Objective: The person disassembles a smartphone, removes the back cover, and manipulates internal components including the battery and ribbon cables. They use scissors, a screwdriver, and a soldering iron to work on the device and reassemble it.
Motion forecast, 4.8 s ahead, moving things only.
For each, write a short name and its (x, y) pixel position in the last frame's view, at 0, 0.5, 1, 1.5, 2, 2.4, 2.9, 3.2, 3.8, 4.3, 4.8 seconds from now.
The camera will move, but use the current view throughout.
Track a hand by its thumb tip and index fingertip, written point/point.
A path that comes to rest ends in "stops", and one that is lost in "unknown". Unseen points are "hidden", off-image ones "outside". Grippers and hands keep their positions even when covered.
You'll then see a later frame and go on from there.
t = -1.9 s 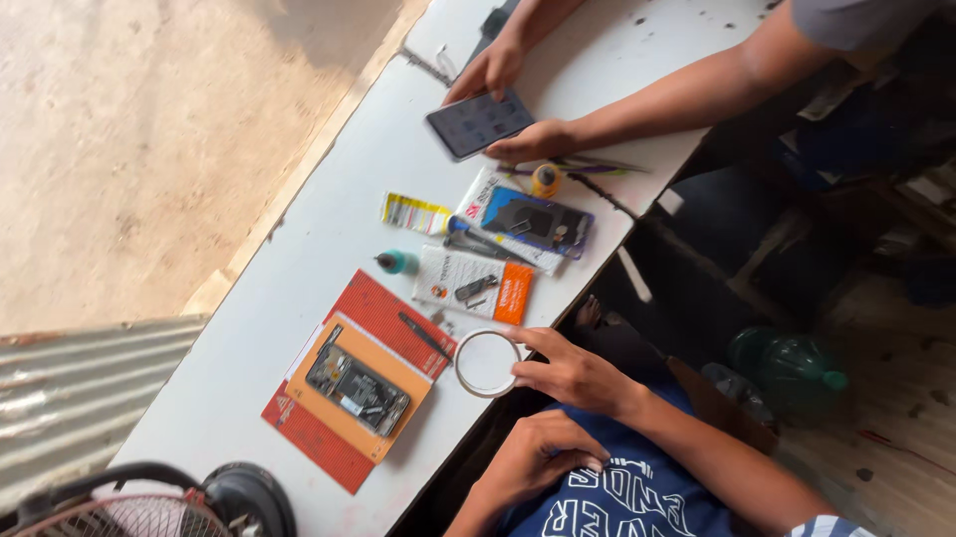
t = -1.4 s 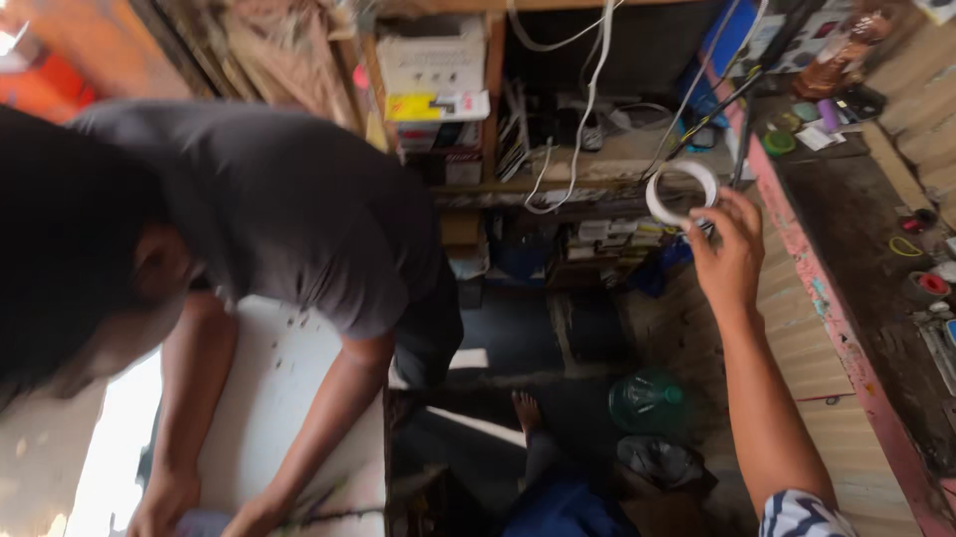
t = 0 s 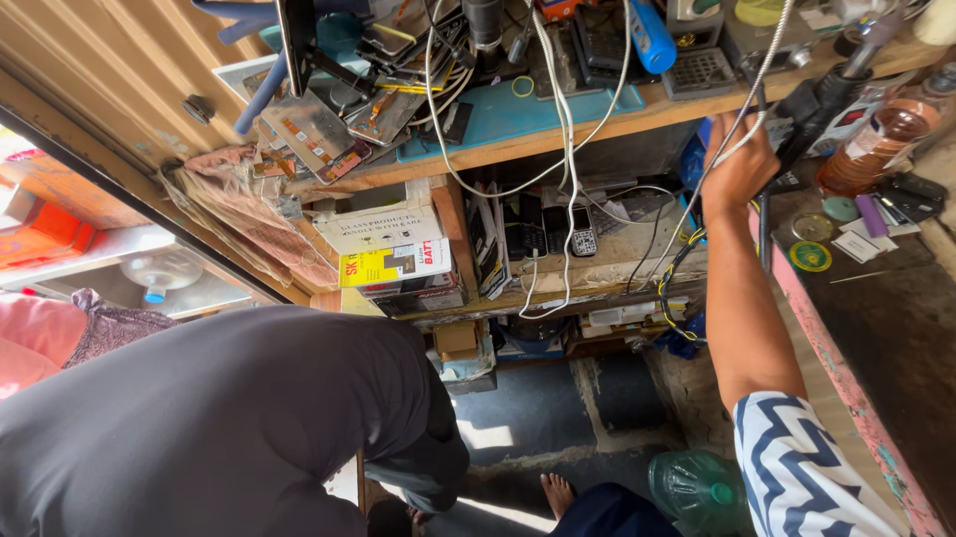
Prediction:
teal squeeze bottle: outside outside outside outside outside outside outside outside outside (683, 430) (776, 247)
yellow squeeze bottle: outside outside outside outside outside outside outside outside outside (814, 363) outside
right hand: (721, 102)/(725, 100) (755, 93)/(752, 98) (603, 317)/(596, 314) outside outside outside outside outside outside (814, 381)/(825, 359) (926, 0)/outside

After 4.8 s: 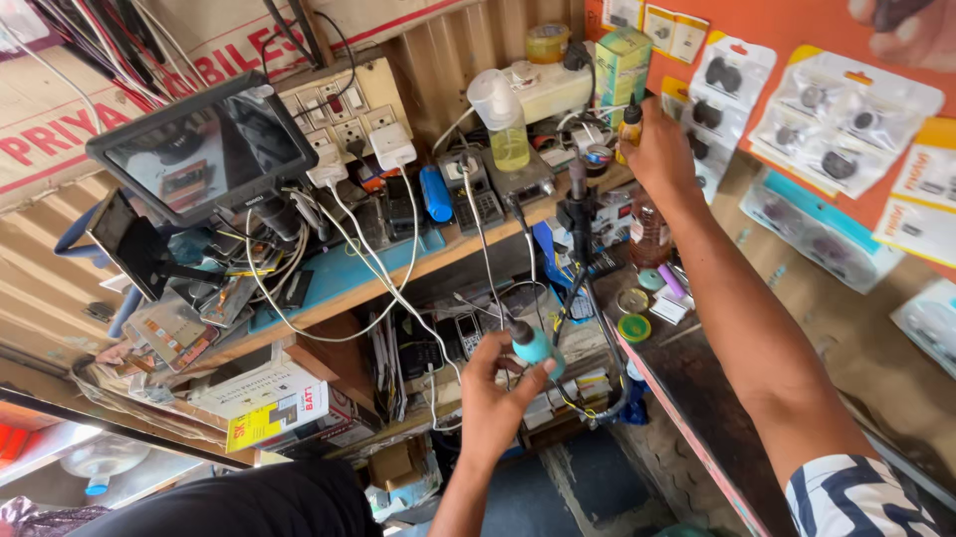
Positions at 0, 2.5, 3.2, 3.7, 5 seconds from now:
left hand: (551, 366)/(528, 341) outside outside outside outside
right hand: (615, 136)/(638, 100) outside outside outside outside

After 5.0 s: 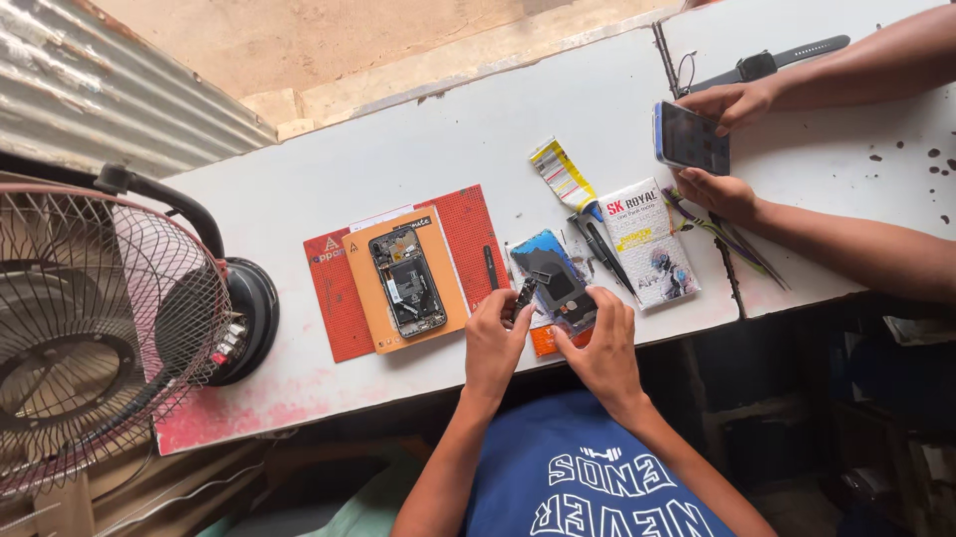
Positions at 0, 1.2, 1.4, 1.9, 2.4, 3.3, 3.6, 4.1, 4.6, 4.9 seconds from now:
black phone speaker module: (523, 298) (544, 307) stops
tiny metallic phone component: hidden (502, 299) (480, 305) (408, 290) (409, 276) (403, 281) (409, 303) (420, 309) (434, 308) (413, 321)
left hand: (534, 306)/(518, 293) (503, 302)/(500, 297) (469, 315)/(469, 305) (405, 296)/(406, 288) (395, 280)/(397, 272) (391, 286)/(391, 278) (398, 306)/(394, 303) (403, 311)/(395, 309) (333, 329)/(331, 334) (364, 325)/(358, 315)
right hand: (557, 331)/(592, 285) (575, 277)/(580, 270) (489, 311)/(491, 301) (413, 297)/(408, 280) (428, 280)/(421, 264) (421, 291)/(415, 278) (426, 308)/(416, 296) (441, 313)/(437, 304) (444, 310)/(440, 301) (428, 325)/(424, 316)

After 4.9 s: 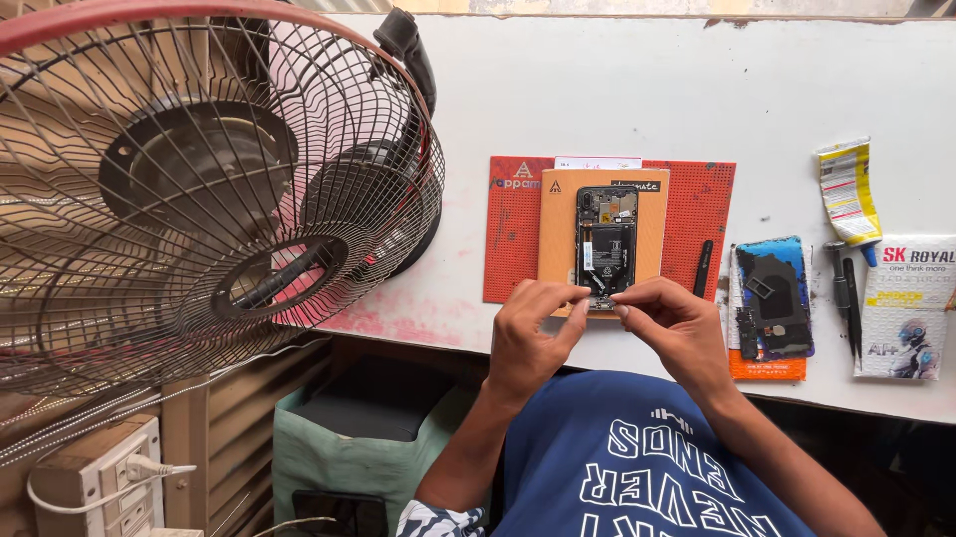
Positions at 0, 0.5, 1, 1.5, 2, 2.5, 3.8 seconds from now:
tiny metallic phone component: (603, 300) (598, 305) (604, 304) (627, 299) (606, 300) (602, 313) (630, 281)
left hand: (580, 303)/(580, 290) (588, 308)/(585, 303) (596, 303)/(593, 298) (569, 291)/(570, 291) (583, 303)/(580, 293) (593, 317)/(593, 305) (615, 287)/(613, 275)
right hand: (623, 313)/(619, 300) (613, 321)/(610, 306) (620, 317)/(615, 302) (639, 311)/(637, 298) (627, 316)/(625, 302) (618, 327)/(614, 312) (644, 282)/(636, 267)

